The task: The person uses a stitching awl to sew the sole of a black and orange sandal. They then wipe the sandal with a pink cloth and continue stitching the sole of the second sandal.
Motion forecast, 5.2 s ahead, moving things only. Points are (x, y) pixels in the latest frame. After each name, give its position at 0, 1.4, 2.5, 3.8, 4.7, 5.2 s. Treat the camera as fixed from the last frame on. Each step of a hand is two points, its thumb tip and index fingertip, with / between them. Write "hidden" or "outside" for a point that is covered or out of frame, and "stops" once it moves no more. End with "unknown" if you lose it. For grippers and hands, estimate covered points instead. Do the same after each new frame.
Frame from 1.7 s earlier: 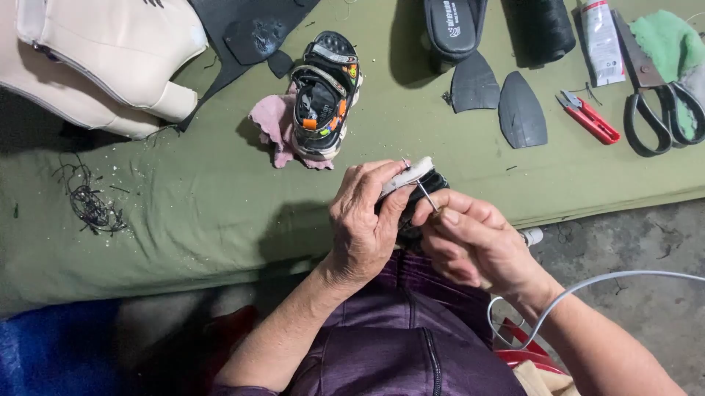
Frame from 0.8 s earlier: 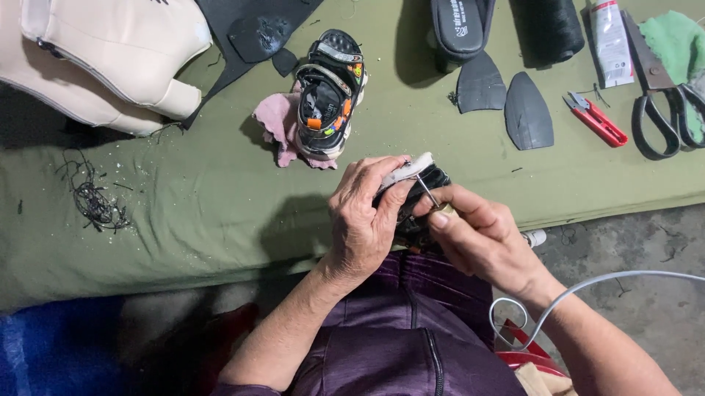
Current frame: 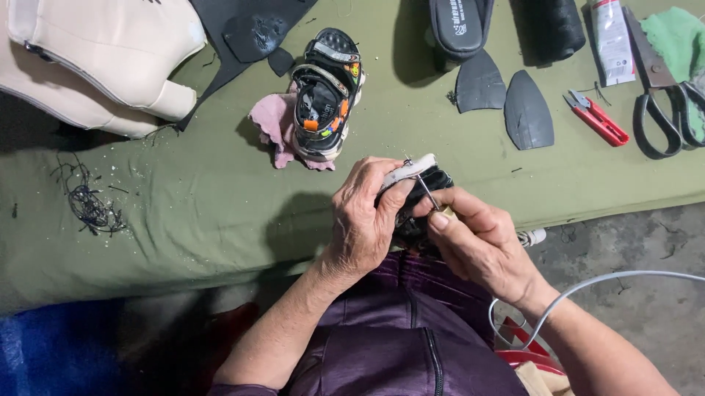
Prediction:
black and orange sandal: (412, 207) (407, 207) (406, 208) (402, 202) (400, 194) (397, 193)
stitching awl with wooden handle: (448, 217) (447, 227) (437, 219) (430, 198) (427, 180) (423, 179)
left hand: (408, 178)/(403, 169) (402, 174)/(400, 159) (395, 172)/(396, 154) (387, 163)/(390, 150) (386, 143)/(384, 133) (380, 140)/(382, 133)
right hand: (436, 220)/(416, 218) (447, 205)/(413, 210) (424, 219)/(406, 213) (418, 205)/(411, 189) (419, 182)/(404, 151) (418, 177)/(402, 141)

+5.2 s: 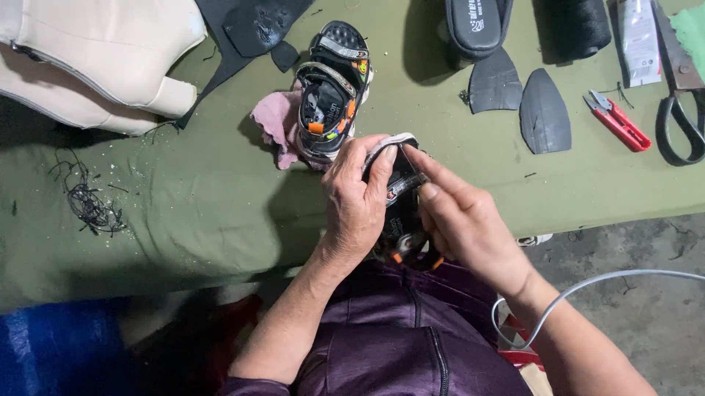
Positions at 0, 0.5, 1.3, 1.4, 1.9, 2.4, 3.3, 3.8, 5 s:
stitching awl with wooden handle: (431, 189) (439, 201) (436, 197) (440, 203) (432, 186) (439, 195) (437, 200) (452, 211) (443, 209)
left hand: (387, 149)/(389, 141) (384, 147)/(385, 141) (394, 155)/(391, 144) (392, 155)/(392, 144) (391, 150)/(389, 142) (393, 151)/(392, 143) (394, 152)/(394, 146) (395, 154)/(393, 145) (401, 157)/(396, 156)
right hand: (426, 188)/(410, 147) (435, 177)/(401, 145) (426, 187)/(410, 151) (431, 185)/(412, 152) (424, 186)/(403, 147) (432, 184)/(411, 148) (432, 199)/(410, 152) (435, 187)/(411, 153) (437, 200)/(422, 158)

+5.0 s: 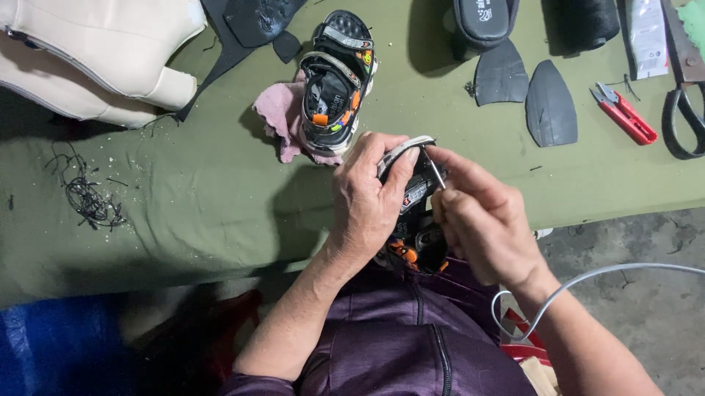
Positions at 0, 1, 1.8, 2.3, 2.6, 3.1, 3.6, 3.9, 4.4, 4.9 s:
black and orange sandal: (415, 207) (417, 209) (415, 205) (414, 199) (416, 197) (415, 202) (420, 207) (420, 192) (418, 193) (427, 204)
stitching awl with wooden handle: (452, 202) (454, 202) (457, 194) (461, 191) (461, 192) (459, 182) (495, 130) (478, 124) (463, 109) (463, 109)
left hand: (410, 150)/(405, 148) (412, 152)/(405, 155) (404, 144)/(402, 150) (403, 144)/(401, 141) (401, 144)/(399, 141) (398, 147)/(397, 143) (398, 148)/(399, 146) (404, 146)/(395, 137) (407, 149)/(399, 138) (420, 166)/(414, 150)
right hand: (446, 194)/(430, 151) (448, 204)/(429, 160) (454, 182)/(442, 168) (455, 188)/(429, 173) (449, 189)/(429, 167) (456, 180)/(428, 157) (483, 116)/(474, 104) (468, 116)/(466, 106) (421, 157)/(432, 148) (429, 150)/(436, 149)

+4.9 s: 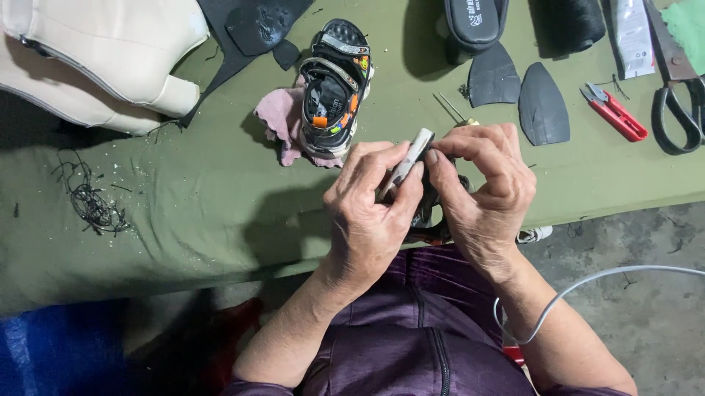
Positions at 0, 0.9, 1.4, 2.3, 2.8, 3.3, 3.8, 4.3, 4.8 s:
black and orange sandal: (425, 198) (426, 187) stops
left hand: (417, 161)/(411, 146) (417, 149)/(411, 128) (404, 147)/(402, 129) (410, 145)/(407, 129) (415, 147)/(413, 129) (410, 145)/(404, 129) (411, 145)/(406, 129) (409, 143)/(403, 127) (406, 142)/(405, 124)
right hand: (426, 146)/(433, 145) (434, 146)/(441, 144) (422, 138)/(427, 133) (427, 140)/(435, 135) (446, 135)/(447, 142) (439, 137)/(441, 131) (434, 136)/(442, 139) stops

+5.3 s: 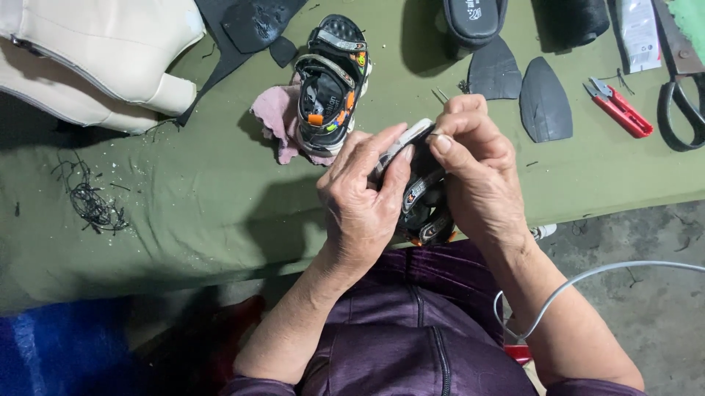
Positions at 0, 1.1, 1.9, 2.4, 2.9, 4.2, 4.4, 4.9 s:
black and orange sandal: (421, 189) (427, 196) (423, 218) (429, 280) (440, 341) (427, 319) (424, 287) (408, 169)
left hand: (405, 144)/(403, 126) (410, 146)/(406, 135) (410, 164)/(401, 150) (421, 220)/(413, 204) (449, 294)/(441, 279) (432, 271)/(435, 261) (429, 226)/(432, 214) (418, 91)/(420, 71)
right hand: (435, 142)/(442, 140) (462, 132)/(453, 97) (427, 158)/(423, 134) (437, 203)/(444, 204) (453, 279)/(451, 259) (437, 263)/(433, 237) (439, 217)/(446, 212) (430, 104)/(430, 77)

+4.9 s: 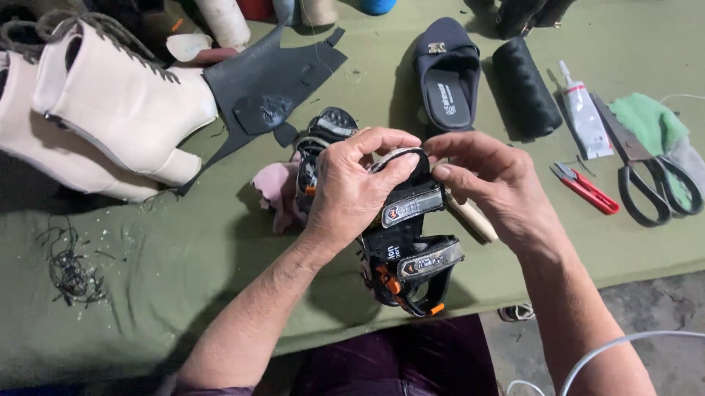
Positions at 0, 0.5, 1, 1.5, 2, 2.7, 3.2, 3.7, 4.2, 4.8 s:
black and orange sandal: (408, 231) (393, 202) (368, 183) (378, 173) (382, 173) (386, 183) (392, 176) stops
left hand: (418, 158)/(420, 141) (390, 132)/(390, 119) (348, 113)/(350, 105) (371, 121)/(368, 106) (370, 117)/(368, 111) (377, 127)/(376, 116) (367, 113)/(374, 119) (371, 116)/(372, 114) (366, 116)/(367, 111) (371, 115)/(373, 111)
right hand: (429, 171)/(428, 147) (399, 121)/(398, 119) (358, 123)/(363, 122) (377, 104)/(394, 109) (388, 115)/(394, 95) (383, 120)/(390, 121) (382, 111)/(387, 118) (381, 116)/(389, 112) (384, 117)/(382, 112) (381, 116)/(388, 118)

